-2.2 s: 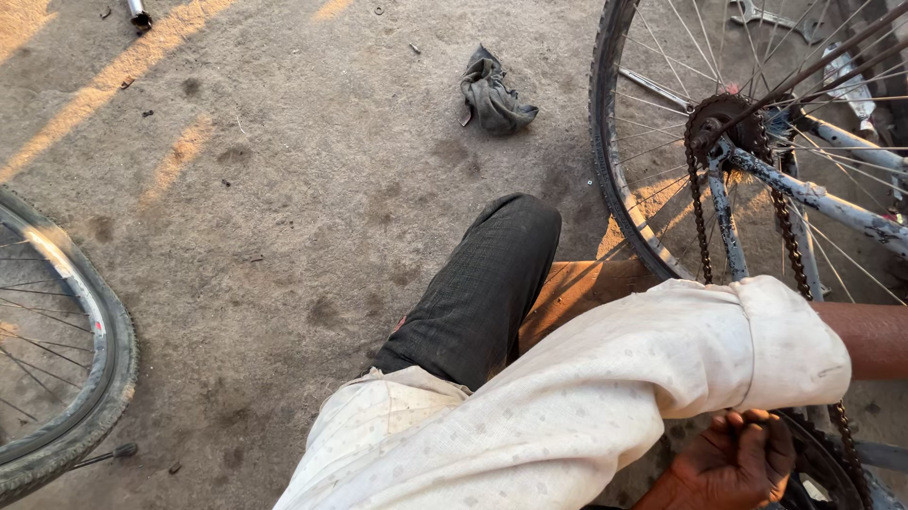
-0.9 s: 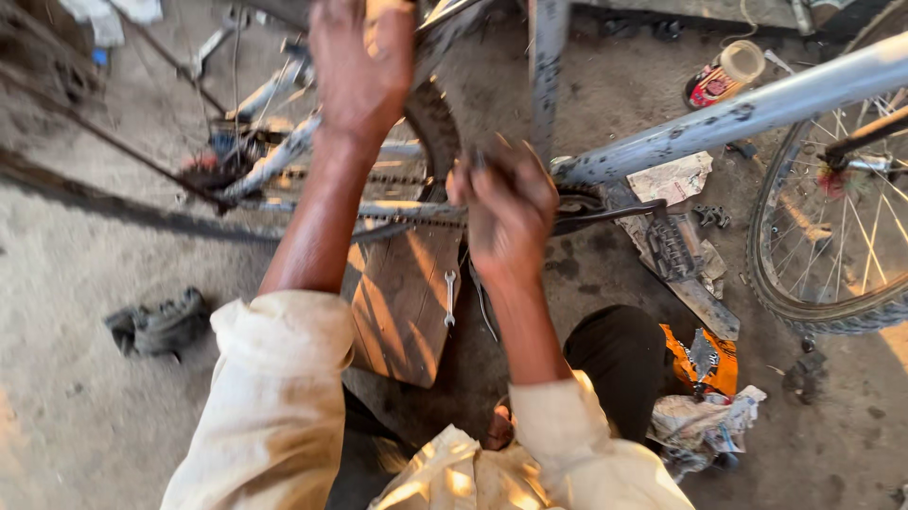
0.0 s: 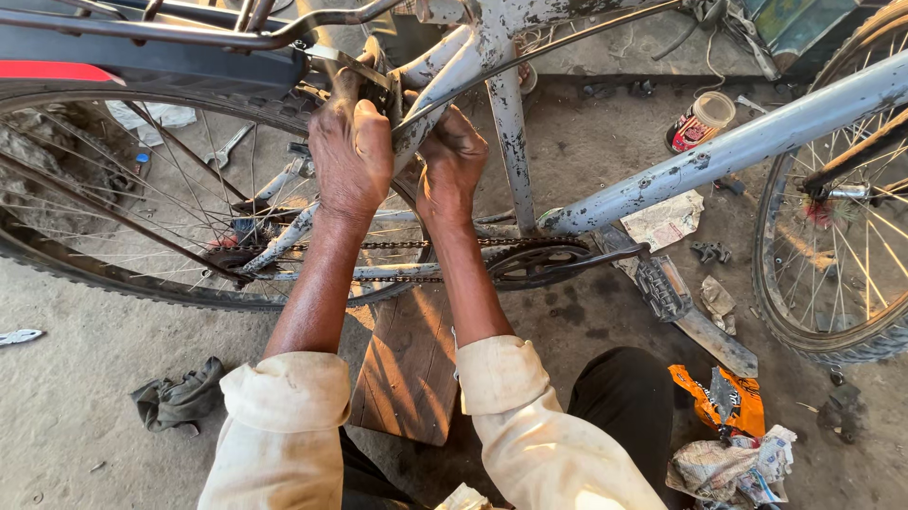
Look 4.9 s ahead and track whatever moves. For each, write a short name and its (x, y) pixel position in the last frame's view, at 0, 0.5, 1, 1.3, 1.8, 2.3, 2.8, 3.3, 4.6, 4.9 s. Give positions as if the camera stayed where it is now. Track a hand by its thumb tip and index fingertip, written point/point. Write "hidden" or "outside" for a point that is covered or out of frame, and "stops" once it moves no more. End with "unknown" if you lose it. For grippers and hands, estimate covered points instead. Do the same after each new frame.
left hand: (373, 110)/(367, 89) (373, 117)/(358, 85) (370, 123)/(346, 88) (366, 122)/(345, 80) (365, 124)/(344, 81) (372, 123)/(346, 89) (374, 118)/(361, 95) (380, 119)/(373, 88) (367, 122)/(348, 90) (372, 125)/(349, 96)
right hand: (411, 128)/(419, 100) (416, 124)/(416, 103) (420, 127)/(413, 101) (416, 131)/(411, 104) (413, 138)/(405, 104) (418, 124)/(410, 99) (416, 113)/(406, 102) (422, 134)/(415, 122) (411, 130)/(406, 105) (410, 132)/(406, 100)

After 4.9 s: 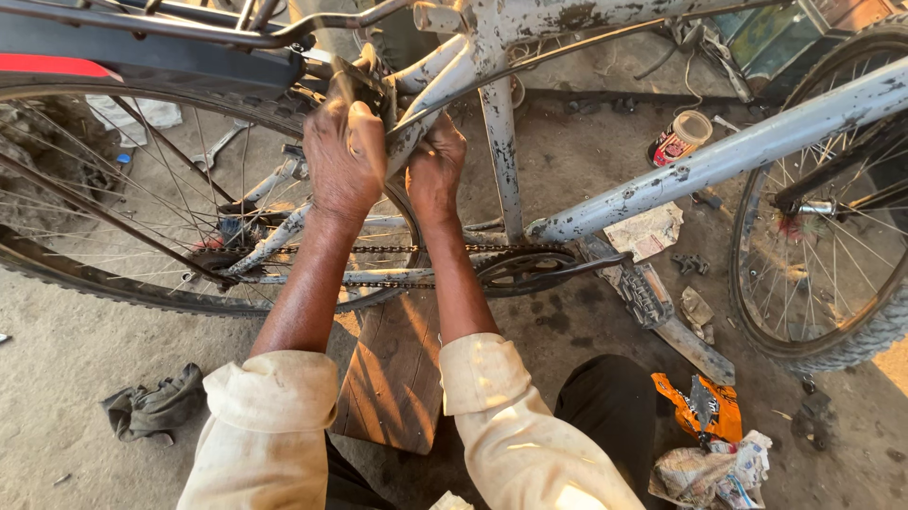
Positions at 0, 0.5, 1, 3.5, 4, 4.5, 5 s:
small silver open-end wrench: hidden hidden hidden (446, 360) (528, 275) (510, 289) (476, 184)
right hand: (405, 132)/(402, 101) (408, 133)/(405, 105) (404, 123)/(400, 99) (446, 380)/(451, 380) (519, 312)/(508, 296) (507, 300)/(508, 297) (496, 196)/(496, 173)

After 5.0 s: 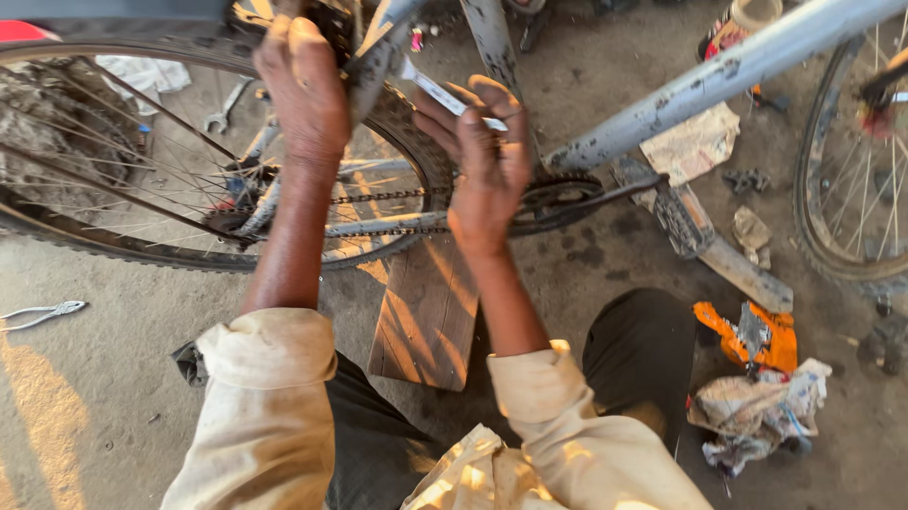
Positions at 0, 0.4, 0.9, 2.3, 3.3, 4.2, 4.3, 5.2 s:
small silver open-end wrench: (453, 102) (409, 118) (399, 108) (427, 109) (405, 94) (354, 102) (362, 110) (419, 67)
left hand: (313, 46)/(288, 23) (348, 46)/(325, 15) (345, 42)/(318, 4) (341, 51)/(321, 23) (178, 69)/(220, 39) (210, 39)/(209, 9) (243, 39)/outside (312, 12)/outside
right hand: (476, 113)/(477, 87) (406, 123)/(410, 87) (397, 105)/(392, 85) (443, 135)/(446, 106) (416, 142)/(425, 116) (358, 153)/(369, 115) (363, 149)/(370, 114) (439, 93)/(434, 75)

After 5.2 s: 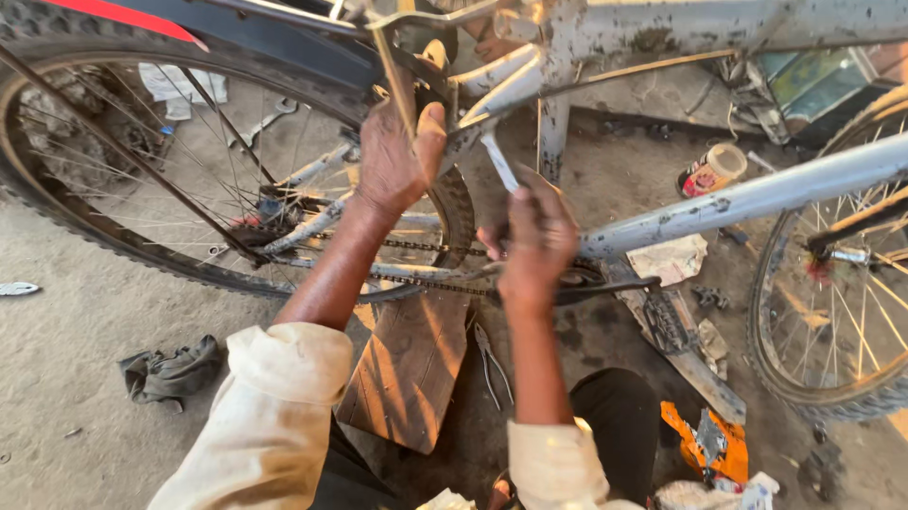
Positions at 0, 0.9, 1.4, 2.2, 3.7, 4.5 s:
small silver open-end wrench: (505, 170) (442, 190) (509, 176) (510, 170) (455, 186) (459, 187)
left hand: (435, 113)/(428, 92) (428, 121)/(420, 69) (429, 124)/(423, 85) (430, 120)/(426, 88) (435, 113)/(424, 86) (440, 108)/(428, 96)
right hand: (518, 194)/(514, 178) (442, 196)/(446, 166) (525, 195)/(521, 178) (517, 185)/(515, 167) (449, 197)/(451, 173) (459, 195)/(463, 173)

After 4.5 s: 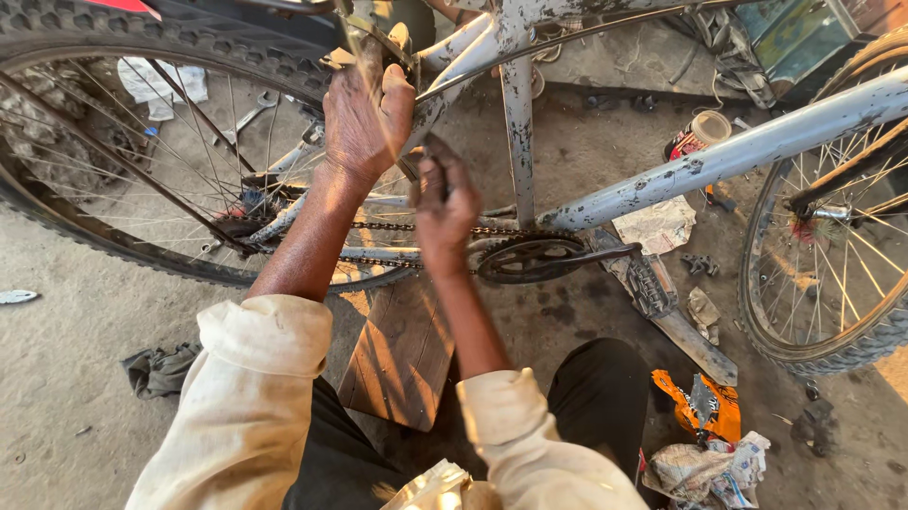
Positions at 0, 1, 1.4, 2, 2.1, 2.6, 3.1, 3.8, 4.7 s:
small silver open-end wrench: (423, 156) (431, 149) (474, 121) (486, 125) (457, 154) (412, 179) (493, 128) (474, 94) (472, 94)
left hand: (396, 76)/(385, 65) (397, 76)/(386, 82) (397, 76)/(380, 65) (395, 75)/(389, 82) (395, 73)/(388, 78) (395, 76)/(388, 91) (393, 76)/(382, 78) (393, 76)/(386, 82) (392, 76)/(384, 68)
right hand: (424, 164)/(425, 141) (428, 154)/(433, 130) (473, 123)/(472, 100) (511, 125)/(509, 122) (471, 161)/(474, 146) (406, 187)/(409, 168) (506, 134)/(503, 123) (485, 96)/(481, 86) (487, 89)/(485, 74)

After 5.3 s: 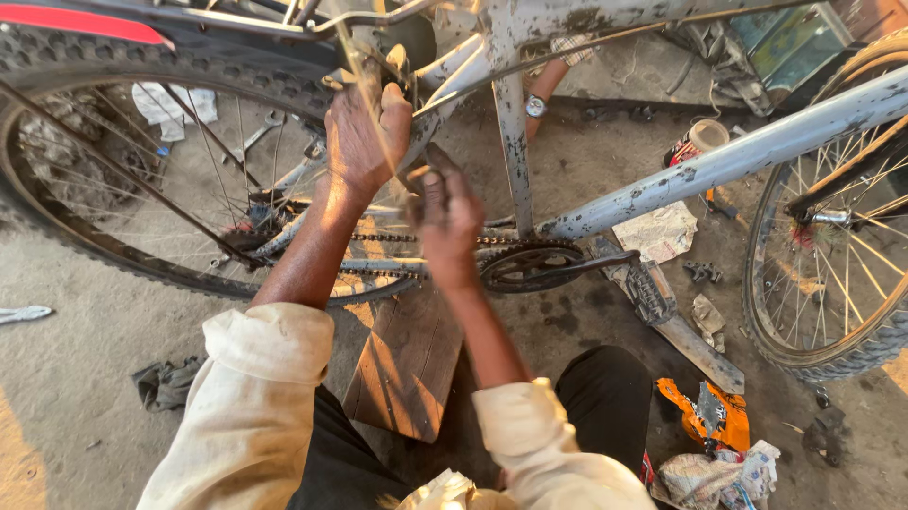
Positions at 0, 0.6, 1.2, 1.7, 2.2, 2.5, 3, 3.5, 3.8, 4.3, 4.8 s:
small silver open-end wrench: (427, 167) (443, 166) (430, 160) (481, 149) (480, 149) (479, 149) (475, 124) (431, 171) (432, 171) (433, 171) (486, 132)
right hand: (435, 166)/(429, 147) (448, 177)/(441, 154) (429, 169)/(427, 141) (495, 165)/(486, 151) (466, 132)/(464, 117) (496, 163)/(488, 146) (471, 134)/(466, 136) (436, 182)/(432, 161) (466, 127)/(462, 125) (433, 174)/(428, 149) (501, 137)/(498, 123)

